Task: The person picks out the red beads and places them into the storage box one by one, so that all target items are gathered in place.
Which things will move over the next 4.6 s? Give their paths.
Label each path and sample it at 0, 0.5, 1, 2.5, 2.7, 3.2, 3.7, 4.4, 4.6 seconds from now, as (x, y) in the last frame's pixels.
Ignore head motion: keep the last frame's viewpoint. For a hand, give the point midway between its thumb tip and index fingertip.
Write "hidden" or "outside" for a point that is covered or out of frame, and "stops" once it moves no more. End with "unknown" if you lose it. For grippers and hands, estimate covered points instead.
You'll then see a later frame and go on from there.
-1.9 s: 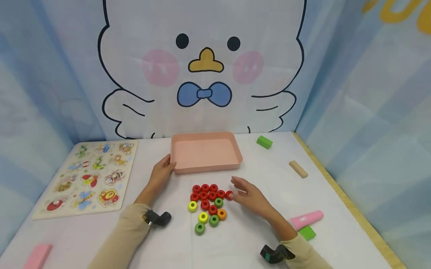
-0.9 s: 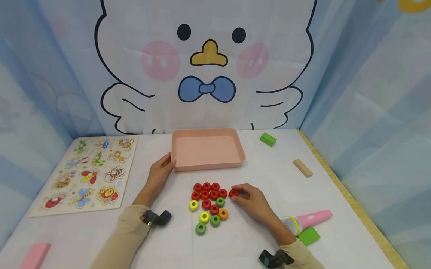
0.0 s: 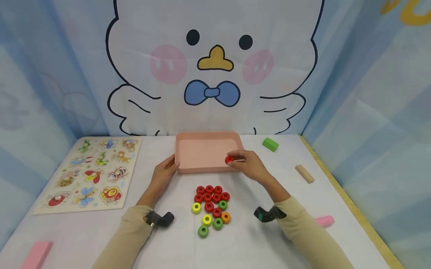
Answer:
red bead: (229, 160) (193, 141) (191, 144) stops
red bead: (225, 197) (225, 197) (225, 197) (225, 197) (225, 196) (226, 191) (219, 153) (204, 144) (203, 144)
right hand: (229, 159) (194, 141) (191, 144) (226, 191) (226, 194) (226, 191) (219, 153) (204, 144) (204, 144)

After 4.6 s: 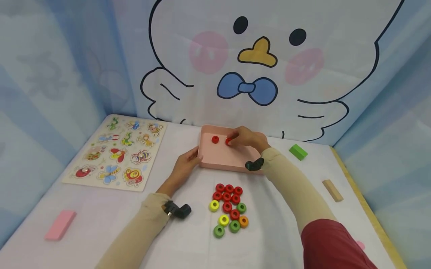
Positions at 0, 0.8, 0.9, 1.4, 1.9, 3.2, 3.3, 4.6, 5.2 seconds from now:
red bead: (238, 191) (238, 191) (238, 191) (238, 191) (237, 191) (243, 139) stops
right hand: (229, 142) (237, 151) (239, 159) (239, 189) (237, 192) (243, 139) (242, 139) (242, 147) (241, 189)

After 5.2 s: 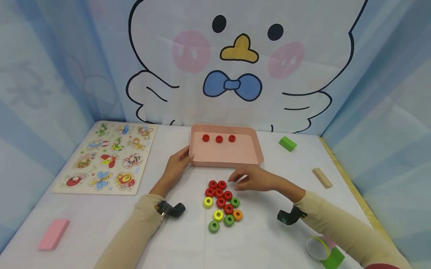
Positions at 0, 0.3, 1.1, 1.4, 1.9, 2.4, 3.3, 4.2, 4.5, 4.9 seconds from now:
red bead: (228, 195) (228, 195) (229, 195) (230, 190) (243, 156) (245, 141) stops
right hand: (232, 184) (229, 195) (227, 195) (230, 190) (243, 155) (244, 140) (242, 141) (238, 142) (228, 169) (221, 184)

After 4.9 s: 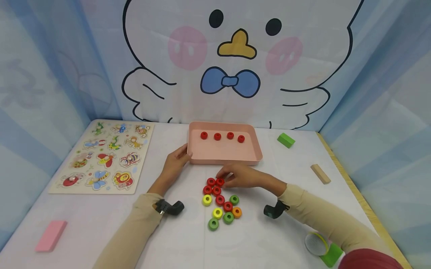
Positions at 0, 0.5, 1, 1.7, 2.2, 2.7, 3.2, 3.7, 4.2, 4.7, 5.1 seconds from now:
red bead: (220, 182) (220, 182) (219, 163) (197, 143) stops
red bead: (211, 182) (211, 182) (211, 182) (211, 182) (211, 182) (211, 182) (211, 182) (211, 182) (210, 182) (211, 182) (212, 169)
right hand: (220, 182) (220, 183) (219, 165) (197, 144) (197, 145) (199, 143) (210, 164) (210, 182) (210, 182) (210, 182) (212, 168)

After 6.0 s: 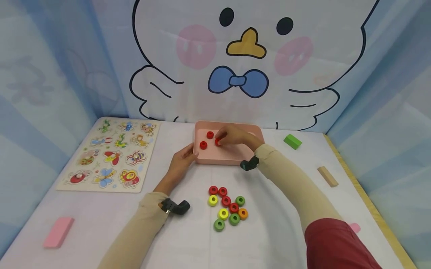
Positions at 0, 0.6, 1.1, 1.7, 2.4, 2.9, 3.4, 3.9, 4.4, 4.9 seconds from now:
red bead: (223, 192) (223, 192) (223, 192) (223, 192) (223, 192) (223, 192) (226, 182) (234, 146) (231, 142) (231, 142)
right hand: (218, 142) (218, 141) (221, 142) (227, 180) (223, 192) (223, 193) (226, 181) (234, 145) (231, 142) (231, 141)

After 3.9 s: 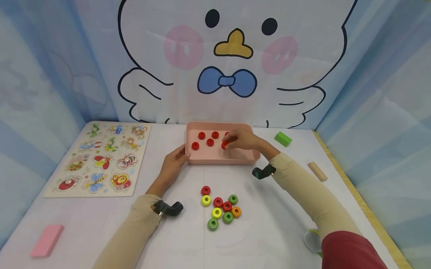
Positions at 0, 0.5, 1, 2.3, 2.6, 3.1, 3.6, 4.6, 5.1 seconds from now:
red bead: (205, 191) (205, 191) (205, 191) (205, 191) (206, 191) (205, 191) (205, 191) (235, 145) (232, 144)
right hand: (225, 145) (223, 141) (223, 140) (205, 191) (206, 192) (206, 193) (206, 191) (235, 143) (231, 142)

